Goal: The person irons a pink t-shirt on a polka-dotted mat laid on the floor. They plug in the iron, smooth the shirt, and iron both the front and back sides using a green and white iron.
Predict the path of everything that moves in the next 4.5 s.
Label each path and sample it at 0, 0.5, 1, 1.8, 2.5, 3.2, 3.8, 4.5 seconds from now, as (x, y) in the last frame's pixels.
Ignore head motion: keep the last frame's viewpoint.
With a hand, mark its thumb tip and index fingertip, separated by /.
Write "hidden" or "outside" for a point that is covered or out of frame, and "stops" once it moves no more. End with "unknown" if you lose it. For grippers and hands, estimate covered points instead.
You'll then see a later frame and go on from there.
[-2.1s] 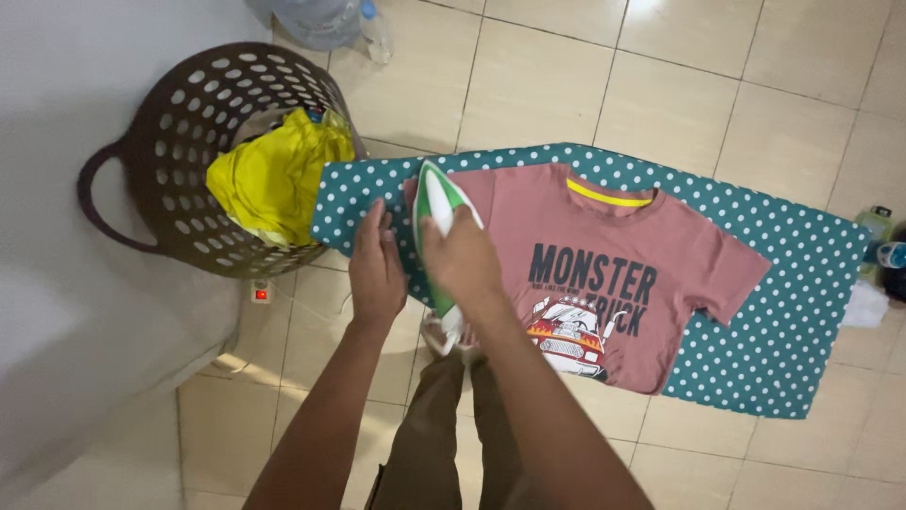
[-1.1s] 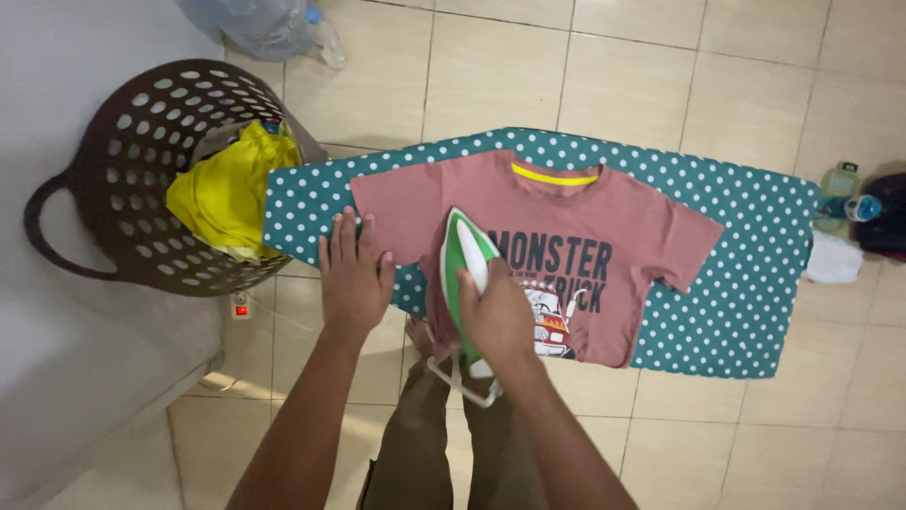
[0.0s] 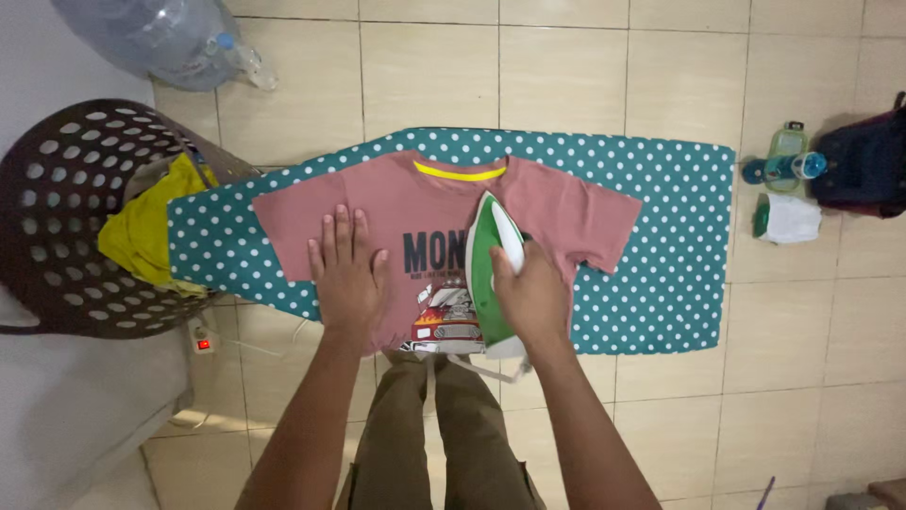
green and white iron: (498, 272) (495, 293) (524, 232) (534, 239) (530, 336) (677, 320) (626, 262) (600, 238)
pink monster truck t-shirt: (453, 252) (453, 252) (453, 252) (453, 252) (453, 252) (453, 252) (473, 249) (461, 256)
left hand: (383, 251)/(357, 212) (431, 250)/(403, 205) (432, 250)/(405, 205) (433, 254)/(406, 207) (430, 249)/(405, 204) (566, 224)/(573, 187) (555, 186)/(550, 173) (538, 181)/(540, 173)
right hand: (496, 250)/(518, 259) (494, 273)/(515, 285) (527, 204)/(545, 219) (533, 212)/(557, 210) (520, 340)/(541, 335) (692, 296)/(687, 317) (623, 260)/(629, 241) (595, 221)/(613, 224)

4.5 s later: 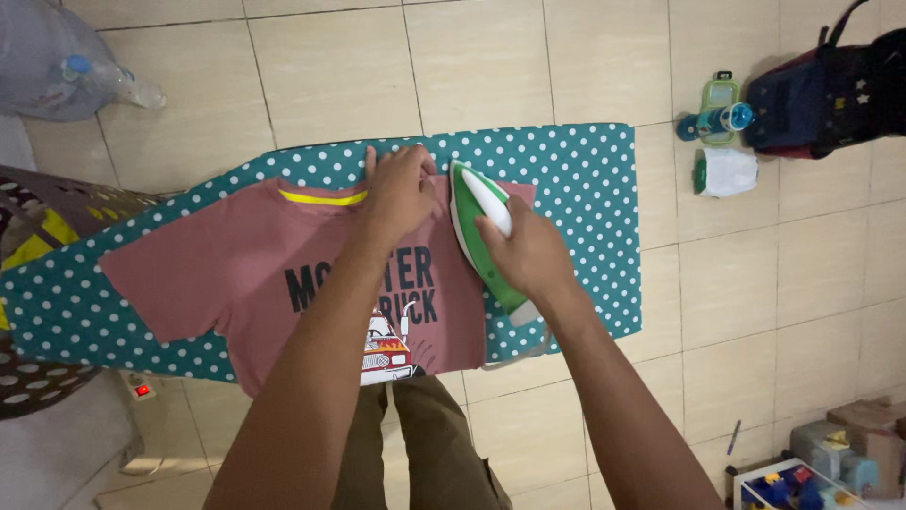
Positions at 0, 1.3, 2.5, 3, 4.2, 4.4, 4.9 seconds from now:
green and white iron: (493, 238) (553, 340) (136, 334) (138, 353) (115, 328) (202, 364) (241, 269)
left hand: (428, 182)/(428, 173) (323, 244)/(287, 213) (180, 360)/(165, 319) (164, 357)/(129, 322) (172, 348)/(155, 313) (189, 350)/(169, 317) (198, 351)/(173, 316)
right hand: (481, 222)/(507, 219) (566, 302)/(571, 324) (177, 303)/(220, 282) (178, 322)/(221, 298) (146, 286)/(190, 257) (247, 327)/(283, 310) (257, 220)/(290, 205)

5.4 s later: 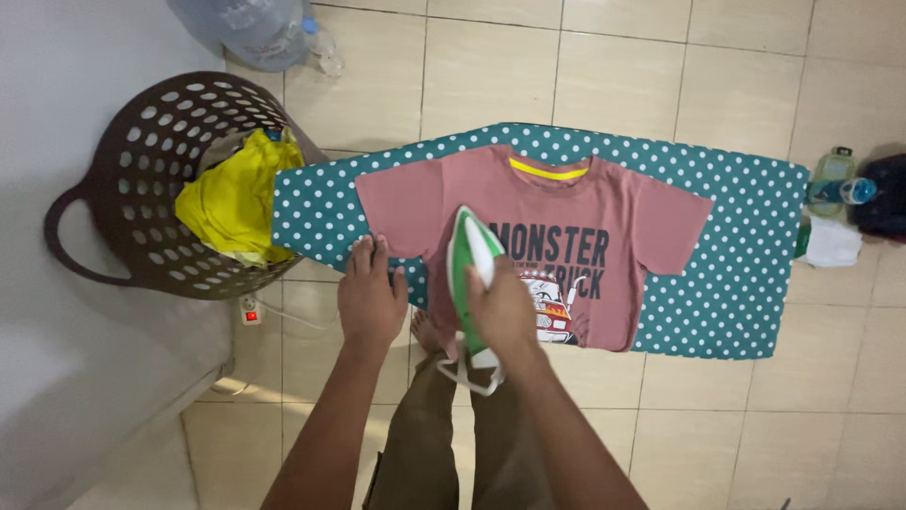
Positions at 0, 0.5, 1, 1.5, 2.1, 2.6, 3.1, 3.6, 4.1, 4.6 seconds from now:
green and white iron: (476, 283) (534, 277) (352, 223) (271, 227) (313, 217) stops
pink monster truck t-shirt: (542, 248) (542, 248) (542, 248) (542, 248) (555, 238) (557, 156) (544, 195) (534, 211) (549, 220) (545, 218)
left hand: (399, 271)/(379, 238) (400, 270)/(375, 236) (316, 292)/(317, 282) (378, 324)/(372, 311) (413, 210)/(401, 204) (418, 135)/(368, 117) (414, 199)/(409, 211) (410, 260)/(400, 272) (425, 261)/(407, 259) (452, 187)/(418, 147)
right hand: (469, 271)/(493, 270) (534, 261)/(545, 269) (345, 281)/(345, 252) (283, 291)/(292, 244) (681, 208)/(682, 200) (648, 156)/(678, 137) (642, 224)/(636, 239) (621, 276)/(612, 283) (622, 272)/(645, 257) (618, 191)/(652, 159)

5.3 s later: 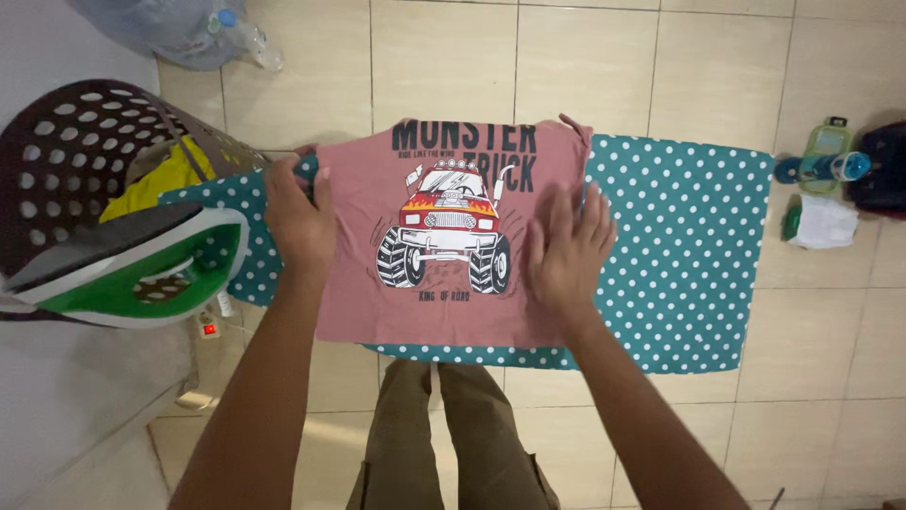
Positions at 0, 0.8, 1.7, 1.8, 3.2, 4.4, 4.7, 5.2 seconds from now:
green and white iron: (139, 266) (139, 266) (139, 266) (139, 266) (358, 261) (348, 219) (360, 257) (384, 316)
left hand: (326, 169)/(304, 157) (329, 254)/(307, 247) (391, 347)/(376, 297) (370, 354)/(361, 308) (307, 259)/(317, 243) (337, 319)/(323, 297) stops
right hand: (540, 223)/(570, 186) (553, 292)/(583, 265) (491, 372)/(523, 320) (474, 366)/(508, 321) (355, 236)/(384, 234) (342, 183)/(372, 195) (355, 226)/(384, 231) (376, 298)/(406, 295)

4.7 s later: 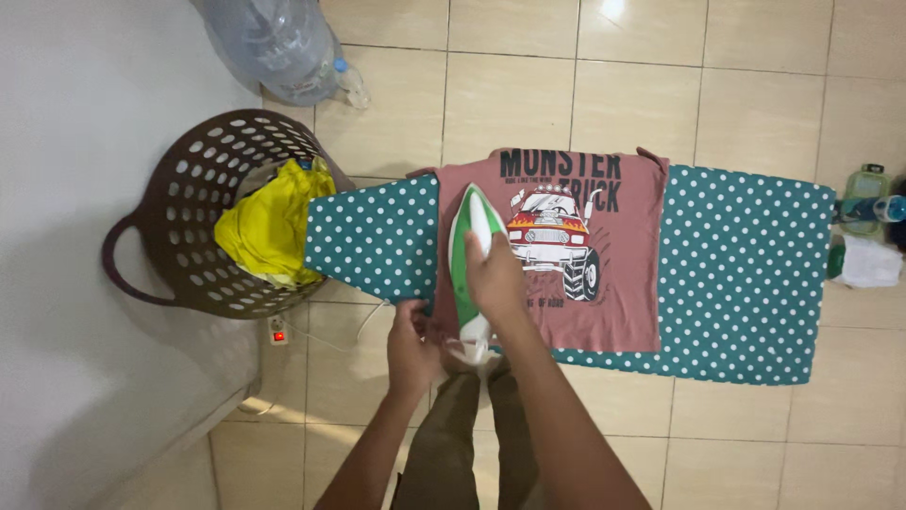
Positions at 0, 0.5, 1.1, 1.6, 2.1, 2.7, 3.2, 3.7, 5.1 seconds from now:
green and white iron: (477, 262) (499, 313) (474, 254) (474, 311) (592, 342) (585, 307) (590, 318) (594, 326) (600, 306)
left hand: (434, 323)/(424, 304) (430, 324)/(420, 301) (428, 330)/(418, 303) (428, 326)/(418, 306) (427, 326)/(417, 307) (506, 310)/(488, 266) (502, 313)/(475, 269) (497, 315)/(473, 269) (533, 303)/(508, 261)
right hand: (468, 237)/(485, 244) (486, 300)/(506, 301) (458, 227)/(480, 234) (456, 301)/(476, 301) (602, 330)/(613, 329) (582, 296)/(592, 296) (566, 328)/(577, 320) (582, 327)/(590, 323) (602, 296)/(610, 292)

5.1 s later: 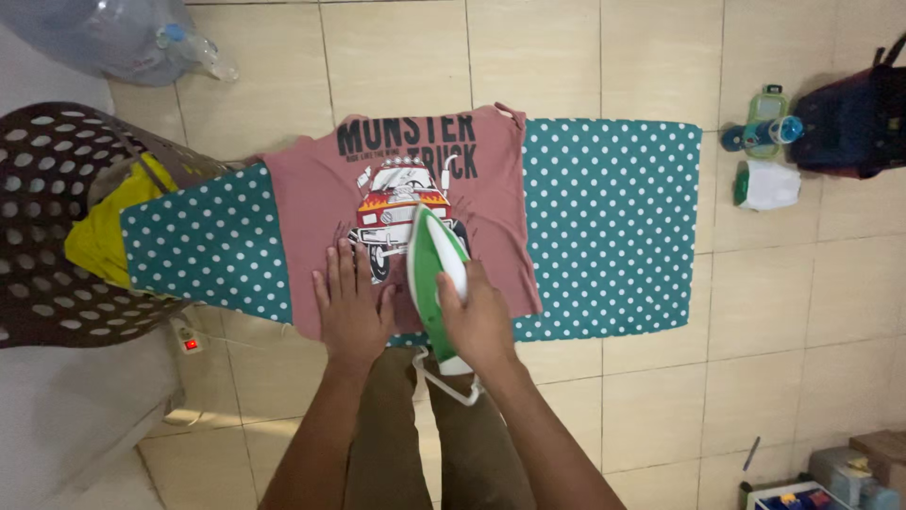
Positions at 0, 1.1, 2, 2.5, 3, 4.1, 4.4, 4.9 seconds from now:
green and white iron: (439, 288) (473, 276) (607, 301) (452, 245) (459, 234) (502, 181) (503, 219) (496, 247)
left hand: (389, 287)/(355, 245) (387, 287)/(355, 246) (522, 326)/(536, 312) (340, 292)/(296, 288) (317, 302)/(304, 313) (404, 200)/(370, 157) (400, 204)/(363, 160) (376, 220)/(334, 175)
right hand: (442, 276)/(458, 267) (476, 260)/(491, 263) (631, 284)/(622, 300) (447, 236)/(466, 225) (459, 213)/(480, 215) (506, 151)/(527, 160) (506, 200)/(524, 210) (497, 232)/(511, 226)

